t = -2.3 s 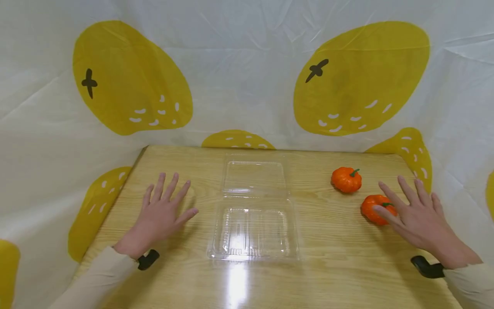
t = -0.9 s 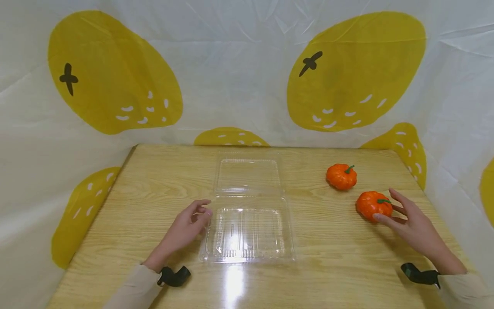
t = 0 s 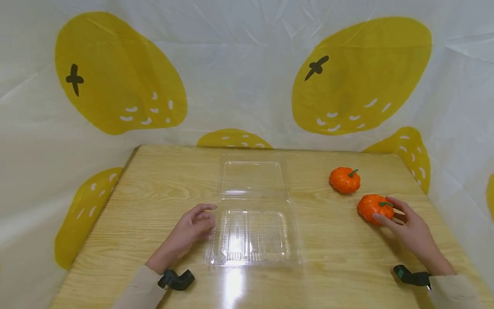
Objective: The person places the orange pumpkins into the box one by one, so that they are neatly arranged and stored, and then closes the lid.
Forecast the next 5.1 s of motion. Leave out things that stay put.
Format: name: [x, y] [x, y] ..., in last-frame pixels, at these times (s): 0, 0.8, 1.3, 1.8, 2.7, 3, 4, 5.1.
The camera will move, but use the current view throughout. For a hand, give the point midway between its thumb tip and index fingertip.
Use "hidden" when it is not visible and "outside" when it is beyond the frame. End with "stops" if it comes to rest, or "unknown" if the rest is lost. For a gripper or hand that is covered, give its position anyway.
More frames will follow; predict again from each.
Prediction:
small orange pumpkin: [375, 209] [374, 209] [373, 205] [366, 201] [335, 190] [325, 189] [290, 193] [258, 210]
right hand: [388, 206] [387, 208] [387, 205] [379, 199] [349, 190] [338, 188] [300, 193] [269, 210]

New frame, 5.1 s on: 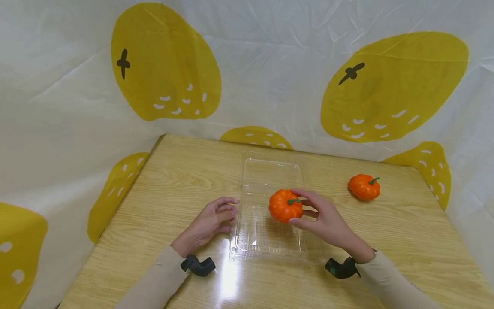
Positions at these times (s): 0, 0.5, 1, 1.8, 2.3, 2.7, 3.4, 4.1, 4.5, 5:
small orange pumpkin: [286, 206] [277, 215] [270, 216] [264, 218] [260, 223] [259, 226] stops
right hand: [295, 207] [287, 214] [279, 216] [272, 217] [267, 222] [265, 225] [272, 227] [288, 222] [303, 214] [330, 202]

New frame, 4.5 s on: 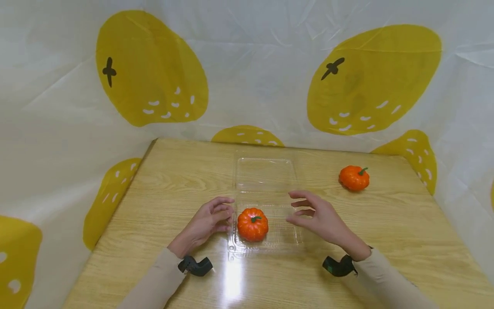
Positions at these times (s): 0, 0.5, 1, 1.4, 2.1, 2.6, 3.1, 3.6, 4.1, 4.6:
right hand: [293, 208] [319, 195] [344, 186] [360, 184] [371, 185] [372, 184] stops

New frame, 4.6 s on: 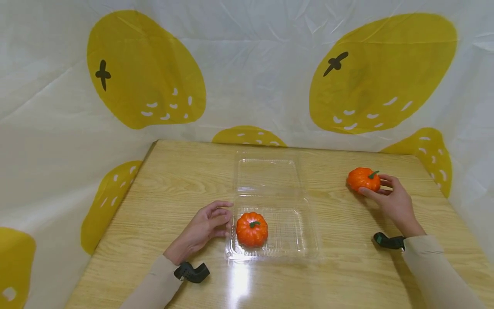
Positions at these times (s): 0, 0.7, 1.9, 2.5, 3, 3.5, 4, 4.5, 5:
small orange pumpkin: [364, 181] [365, 183] [357, 184] [351, 183] [343, 184] [337, 185] [331, 187] [323, 191] [315, 195]
right hand: [377, 183] [379, 185] [372, 185] [366, 184] [359, 185] [353, 187] [346, 189] [338, 192] [330, 195]

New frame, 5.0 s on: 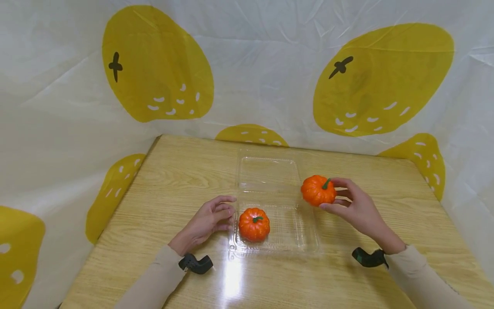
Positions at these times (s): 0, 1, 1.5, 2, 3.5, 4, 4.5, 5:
small orange pumpkin: [318, 191] [302, 203] [297, 210] [293, 213] [288, 220] stops
right hand: [331, 193] [314, 206] [309, 212] [303, 215] [298, 221] stops

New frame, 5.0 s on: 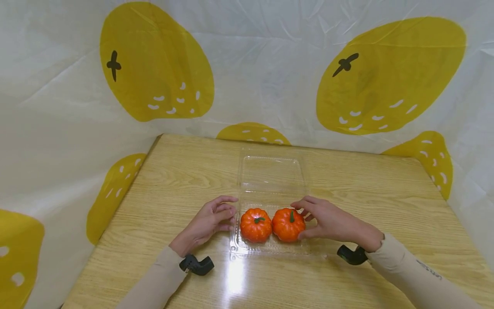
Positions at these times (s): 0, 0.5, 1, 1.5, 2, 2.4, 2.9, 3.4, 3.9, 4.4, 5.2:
clear plastic clamshell box: [273, 205] [273, 205] [273, 205] [273, 205] [273, 205] [273, 205] [273, 205] [275, 204] [276, 201] [278, 197] [280, 197]
right hand: [301, 224] [305, 215] [316, 193] [327, 174] [328, 169] [324, 167] [318, 166] [314, 166] [314, 162] [318, 158] [327, 150]

